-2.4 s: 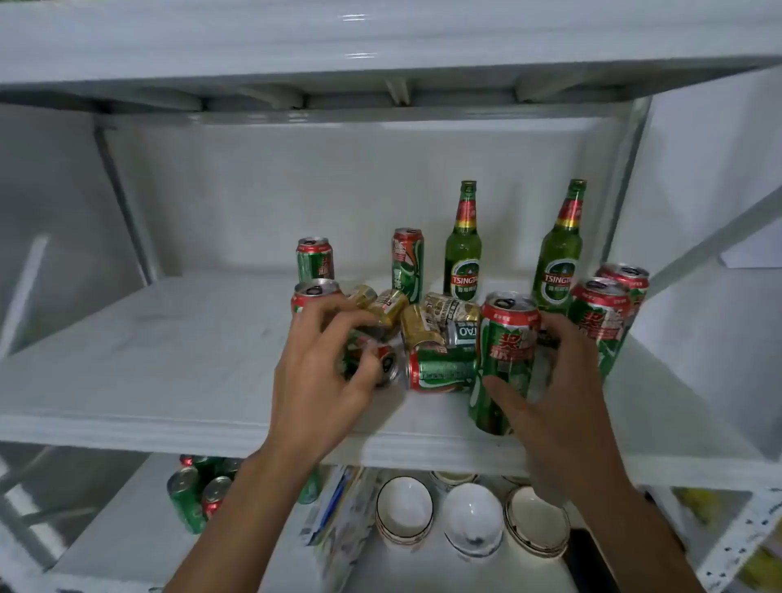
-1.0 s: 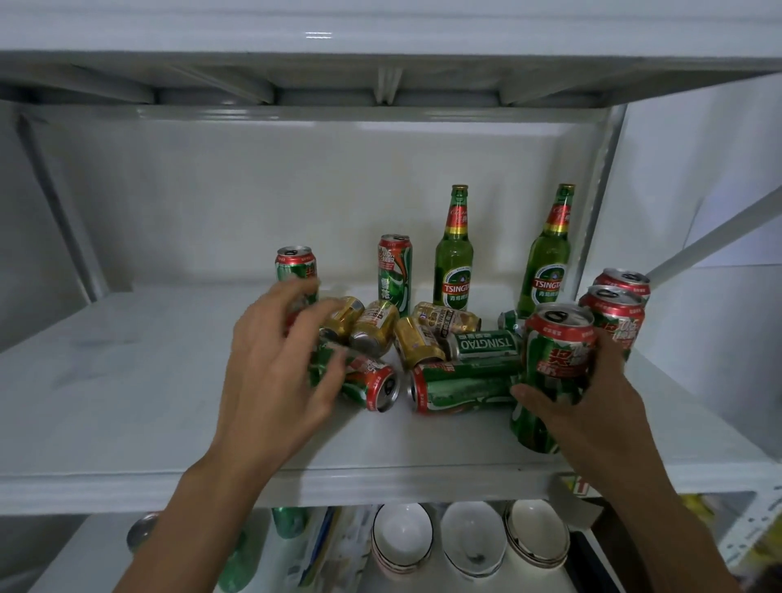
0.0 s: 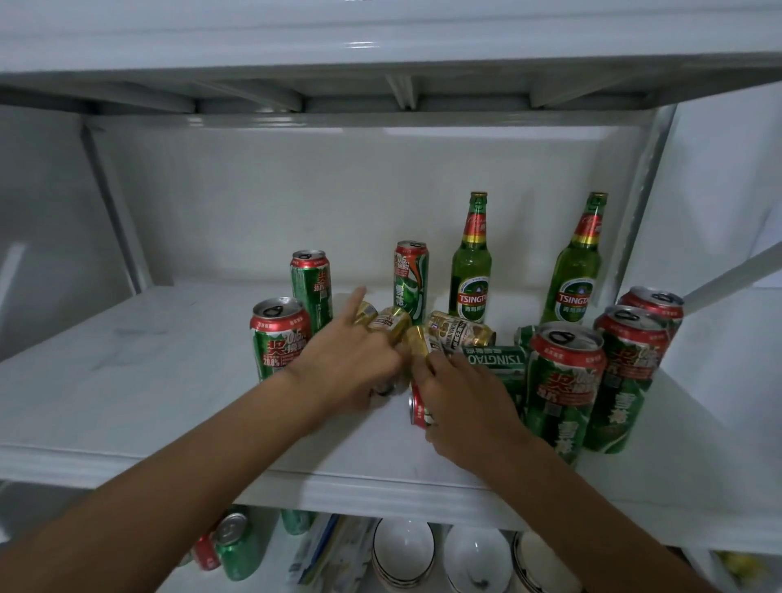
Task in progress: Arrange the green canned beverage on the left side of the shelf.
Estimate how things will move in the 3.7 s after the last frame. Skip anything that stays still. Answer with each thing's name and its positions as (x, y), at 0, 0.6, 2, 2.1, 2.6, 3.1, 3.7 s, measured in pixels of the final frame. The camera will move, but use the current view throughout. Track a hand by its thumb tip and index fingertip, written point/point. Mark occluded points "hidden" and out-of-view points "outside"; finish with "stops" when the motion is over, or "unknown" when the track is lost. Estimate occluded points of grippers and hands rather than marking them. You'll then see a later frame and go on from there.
tall green can with red top: (373, 381) (350, 346) (338, 316) stops
tall green can with red top: (440, 403) (424, 360) (421, 381) stops
silver and green Tsingtao can: (495, 362) (495, 362) (495, 362) (495, 362) (512, 374) (503, 353) (564, 320)
green-topped Tsingtao can: (527, 337) (527, 337) (527, 337) (527, 337) (529, 332) (532, 326) (564, 315)
left hand: (374, 378)/(398, 344) (354, 322)/(363, 290) (496, 381)/(481, 346) (498, 391)/(494, 352) (480, 401)/(494, 354) (501, 372)/(501, 343) (554, 340)/(562, 323)
right hand: (425, 424)/(412, 354) (398, 381)/(408, 329) (522, 312)/(528, 304) (527, 321)/(528, 305) (532, 345)/(500, 327) (558, 348)/(535, 340) (567, 332)/(547, 310)

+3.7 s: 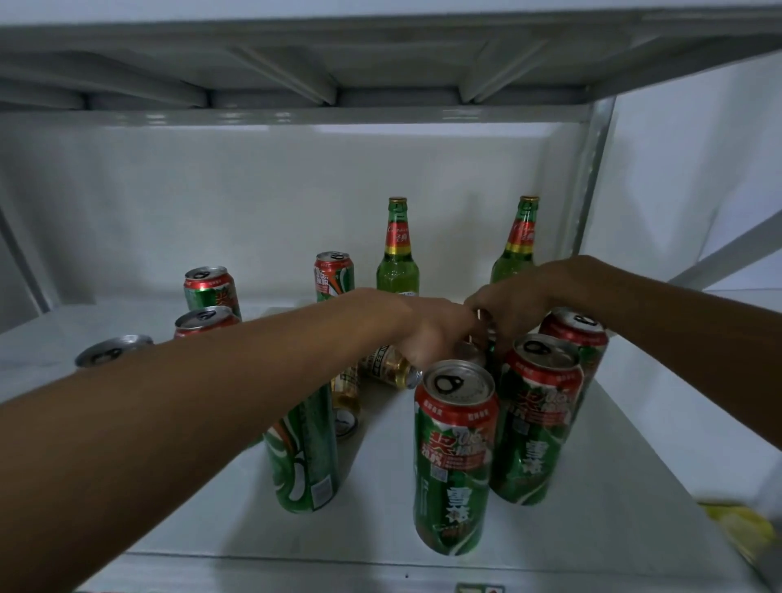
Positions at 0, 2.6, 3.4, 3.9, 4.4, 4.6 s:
gold can: (273, 338) (273, 338) hidden hidden hidden (307, 343)
gold can: (300, 350) (300, 350) (297, 354) (308, 373) (313, 342) (339, 343)
gold can: (345, 401) (384, 387) (417, 372) stops
gold can: (391, 366) (397, 358) (334, 334) stops
silver and green Tsingtao can: (470, 352) (462, 400) stops
left hand: (470, 371)/(484, 347) (332, 356)/(380, 329) (239, 337)/(269, 328) unknown
right hand: (493, 356)/(475, 329) (405, 364)/(416, 342) (297, 336)/(290, 326) (300, 369)/(287, 360) (301, 369)/(308, 345) (319, 337)/(338, 327)

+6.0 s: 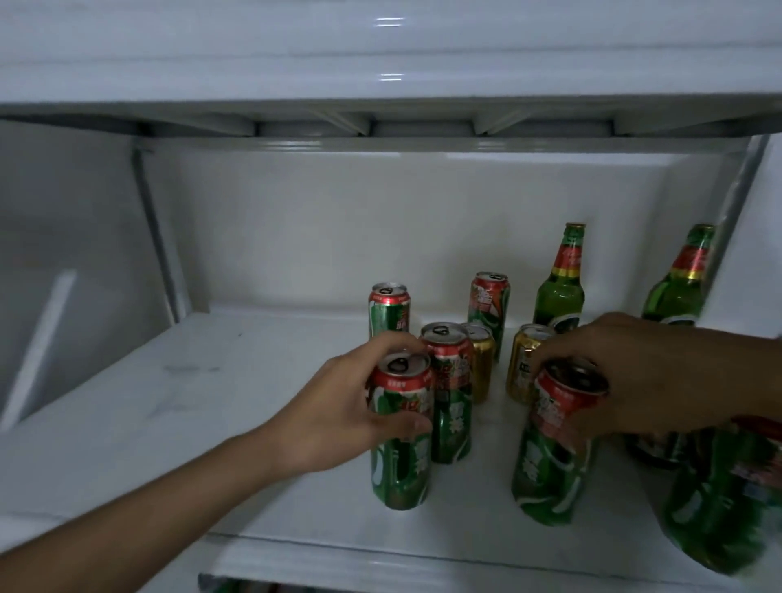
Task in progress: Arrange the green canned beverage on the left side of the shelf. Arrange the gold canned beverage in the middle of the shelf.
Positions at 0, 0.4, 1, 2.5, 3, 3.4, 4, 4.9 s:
tall green can with red top: hidden hidden outside (15, 413) stops
tall green can with red top: (389, 314) (389, 314) (389, 314) (389, 314) (386, 341) (392, 341) (262, 300) (90, 342)
tall green can with red top: (447, 391) (447, 391) (447, 391) (447, 391) (447, 391) (444, 394) (326, 324) (149, 345)
tall green can with red top: hidden hidden (78, 419) (114, 393) stops

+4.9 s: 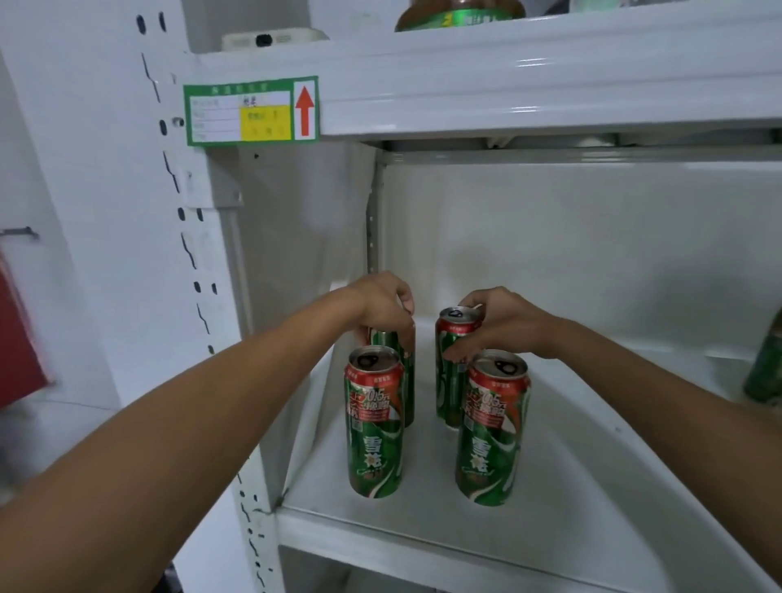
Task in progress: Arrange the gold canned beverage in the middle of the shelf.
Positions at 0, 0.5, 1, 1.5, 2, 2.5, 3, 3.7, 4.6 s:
tall green can with red top: outside outside outside outside outside outside outside (653, 384) (524, 403)
tall green can with red top: outside outside outside outside outside outside outside (780, 386) (573, 389)
left hand: (411, 349)/(409, 317) (421, 337)/(412, 318) (487, 290)/(468, 269) outside outside outside outside (766, 364)/(689, 294) (554, 388)/(543, 338)
right hand: (448, 361)/(458, 329) (456, 362)/(450, 326) (572, 321)/(552, 305) outside outside outside outside (780, 374)/(778, 329) (573, 381)/(573, 344)

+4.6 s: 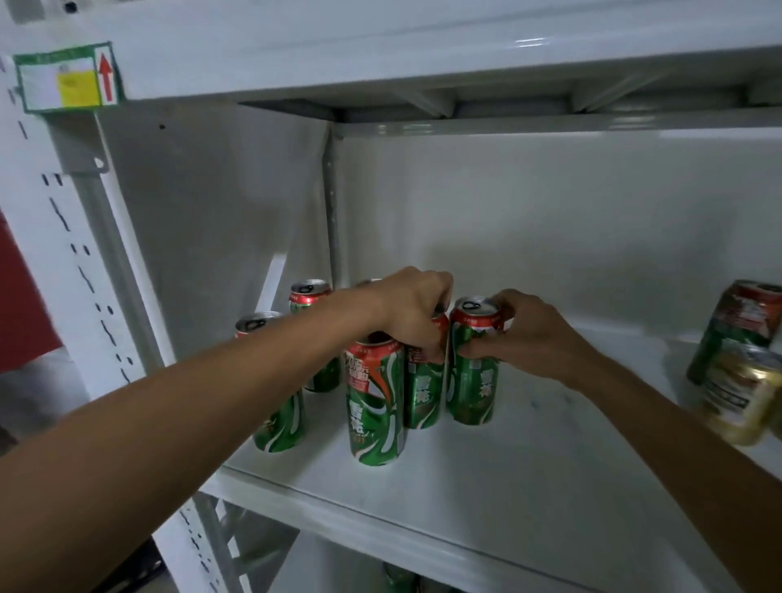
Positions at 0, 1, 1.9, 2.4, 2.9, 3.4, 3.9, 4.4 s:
tall green can with red top: (738, 324) (738, 324) (736, 337) outside (679, 367) (508, 410) (426, 407) (438, 420)
tall green can with red top: (424, 373) hidden hidden (421, 341) stops
tall green can with red top: (474, 362) hidden hidden (466, 337) stops
tall green can with red top: hidden hidden outside outside outside (722, 417) (555, 391) (506, 389)
left hand: (440, 358)/(440, 310) outside outside/(756, 283) outside outside/(756, 257) (598, 378)/(540, 299) (483, 373)/(441, 306) (490, 400)/(462, 325)

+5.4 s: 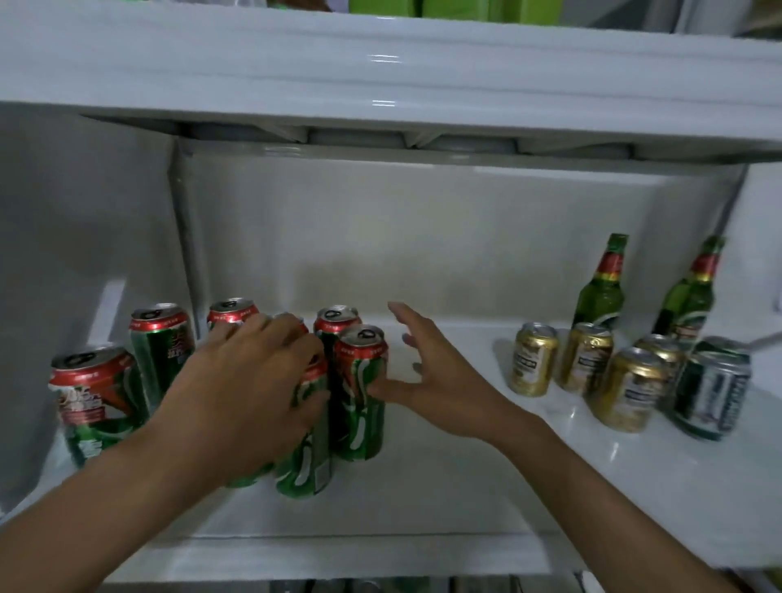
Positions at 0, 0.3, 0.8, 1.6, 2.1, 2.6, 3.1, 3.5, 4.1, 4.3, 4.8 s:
tall green can with red top: (303, 430) hidden hidden hidden hidden (456, 387) stops
gold can: (533, 359) (533, 359) (533, 359) (543, 363) (514, 349) (456, 370) (476, 365) stops
gold can: (585, 357) (585, 357) (585, 357) (585, 357) (585, 357) (585, 357) (585, 357) (585, 365) (522, 323) (462, 380) (444, 400)
gold can: (631, 389) (631, 389) (631, 389) (650, 391) (641, 365) (568, 372) (609, 357) stops
gold can: (659, 361) (659, 361) (659, 361) (659, 361) (659, 361) (659, 361) (659, 361) (655, 374) (610, 363) (556, 394) (549, 406)
left hand: (324, 387)/(321, 353) (418, 344)/(417, 320) (633, 360)/(640, 330) (570, 369)/(552, 332) (522, 356)/(517, 321) (459, 373)/(450, 339) (616, 342)/(609, 312) (606, 362)/(602, 321) (549, 322)/(547, 269) (486, 374)/(493, 330) (473, 396)/(462, 343)
right hand: (367, 387)/(387, 305) (557, 375)/(558, 339) outside (625, 389)/(642, 352) (607, 376)/(609, 340) (522, 383)/(524, 349) (661, 334)/(661, 318) (656, 373)/(665, 342) (616, 370)/(611, 326) (561, 403)/(552, 355) (545, 414)/(535, 359)

